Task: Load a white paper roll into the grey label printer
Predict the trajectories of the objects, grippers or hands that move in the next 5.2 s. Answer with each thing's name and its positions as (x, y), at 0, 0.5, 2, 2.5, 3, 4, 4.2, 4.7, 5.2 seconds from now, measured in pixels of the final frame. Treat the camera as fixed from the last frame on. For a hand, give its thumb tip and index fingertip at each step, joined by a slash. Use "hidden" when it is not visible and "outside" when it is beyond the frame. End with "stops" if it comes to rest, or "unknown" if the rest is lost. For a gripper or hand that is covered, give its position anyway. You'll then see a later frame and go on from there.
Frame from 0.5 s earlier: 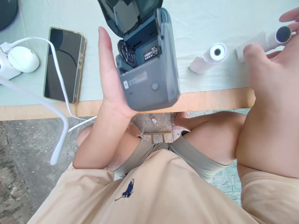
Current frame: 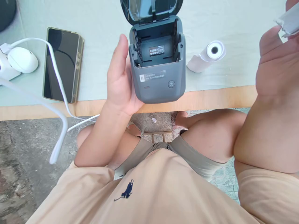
grey label printer: (157, 62) (164, 71) (162, 69) (161, 68) (169, 68) (168, 66) (170, 67) (169, 68) (172, 73)
thin white paper roll with wide black core: (232, 42) (179, 42) (163, 60) (160, 71) (170, 74) (168, 96) (170, 93) (167, 80) (173, 70)
left hand: (124, 33)/(165, 33) (150, 50)/(163, 42) (154, 66)/(155, 50) (162, 71)/(144, 42) (171, 78)/(159, 36) (161, 61)/(162, 44) (138, 46)/(169, 47) (137, 45)/(174, 48) (156, 55)/(177, 33)

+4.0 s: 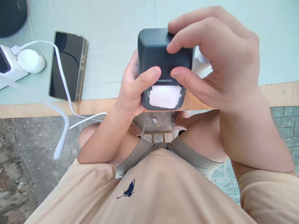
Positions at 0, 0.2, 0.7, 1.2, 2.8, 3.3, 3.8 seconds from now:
grey label printer: (165, 67) (168, 69) (167, 70) (170, 74) (166, 69) (167, 69) (167, 74)
thin white paper roll with wide black core: (165, 96) (168, 93) (166, 80) (171, 70) (235, 25) stops
thick white paper roll with small core: (201, 62) (201, 62) (201, 62) (201, 62) (201, 62) (234, 28) hidden
left hand: (159, 63)/(161, 47) (138, 48)/(167, 49) (137, 47)/(172, 51) (155, 57)/(174, 36) (140, 44)/(173, 50) (143, 45)/(174, 50) (153, 59)/(170, 45)
right hand: (184, 68)/(171, 52) (187, 63)/(173, 45) (191, 54)/(194, 35) (182, 70)/(182, 55) (241, 48)/outside (236, 34)/outside (179, 56)/(179, 33)

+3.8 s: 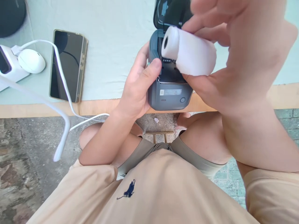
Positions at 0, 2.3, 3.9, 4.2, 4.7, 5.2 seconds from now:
grey label printer: (171, 75) (171, 69) (175, 74) (176, 76) (173, 78) (166, 69)
thick white paper roll with small core: (189, 51) (173, 94) (177, 70) (179, 79) (193, 61) (245, 15)
left hand: (156, 59)/(174, 44) (135, 48)/(171, 42) (153, 52)/(181, 40) (152, 69)/(170, 36) (157, 57)/(174, 40) (142, 50)/(170, 46)
right hand: (184, 56)/(184, 30) (199, 53)/(190, 15) (206, 54)/(202, 47) (185, 80)/(185, 65) (200, 72)/(206, 42) (211, 43)/(225, 18)

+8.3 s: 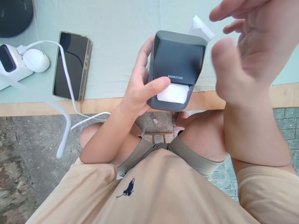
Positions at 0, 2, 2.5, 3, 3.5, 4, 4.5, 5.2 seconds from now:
grey label printer: (177, 70) (172, 75) (169, 69) (163, 66) (169, 69) (169, 69) (175, 72) (174, 74)
thin white paper roll with wide black core: (173, 93) (184, 67) (220, 40) (261, 9) stops
thick white paper roll with small core: (201, 30) (201, 30) (201, 30) (201, 30) (214, 30) (244, 15) hidden (177, 65)
left hand: (172, 76)/(167, 41) (163, 57)/(170, 43) (147, 47)/(172, 49) (139, 49)/(164, 48) (148, 52)/(166, 40) (148, 51)/(167, 48) (164, 51)/(168, 40) (157, 60)/(184, 43)
right hand: (206, 57)/(205, 31) (187, 80)/(192, 54) unknown

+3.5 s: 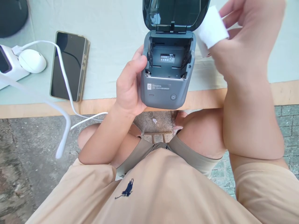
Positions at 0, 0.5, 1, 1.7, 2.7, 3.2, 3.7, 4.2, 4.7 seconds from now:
grey label printer: (167, 68) (168, 69) (173, 71) (173, 74) (168, 67) (171, 71) (172, 71) (174, 66) (175, 72)
thick white paper roll with small core: (211, 30) (239, 15) hidden (175, 64) (166, 67) (171, 72) (172, 79) (174, 85) (173, 99)
left hand: (146, 52)/(164, 39) (147, 50)/(165, 48) (162, 51)/(166, 39) (155, 60)/(182, 42) (170, 78)/(162, 43) (169, 73)/(164, 42) (173, 85)/(168, 40) (170, 93)/(159, 34) (170, 73)/(167, 39)
right hand: (201, 31)/(212, 28) (259, 4)/outside (184, 86)/(211, 58) (189, 70)/(188, 64) (181, 70)/(196, 46) (180, 85)/(192, 18) (193, 51)/outside (193, 67)/(194, 49) (184, 72)/(176, 39)

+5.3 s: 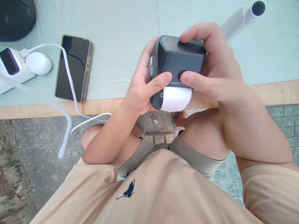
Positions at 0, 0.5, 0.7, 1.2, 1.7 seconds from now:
grey label printer: (177, 72) (174, 69) (175, 68) (173, 67) (172, 69)
thick white paper roll with small core: (177, 99) (174, 95) (174, 94) (170, 91) (174, 72)
left hand: (162, 69)/(173, 35) (146, 47)/(177, 51) (147, 48)/(174, 54) (144, 47)/(178, 42) (157, 44)/(178, 59)
right hand: (185, 77)/(181, 44) (190, 59)/(182, 33) (191, 56)/(183, 29) (186, 69)/(195, 5) (205, 11)/(180, 24)

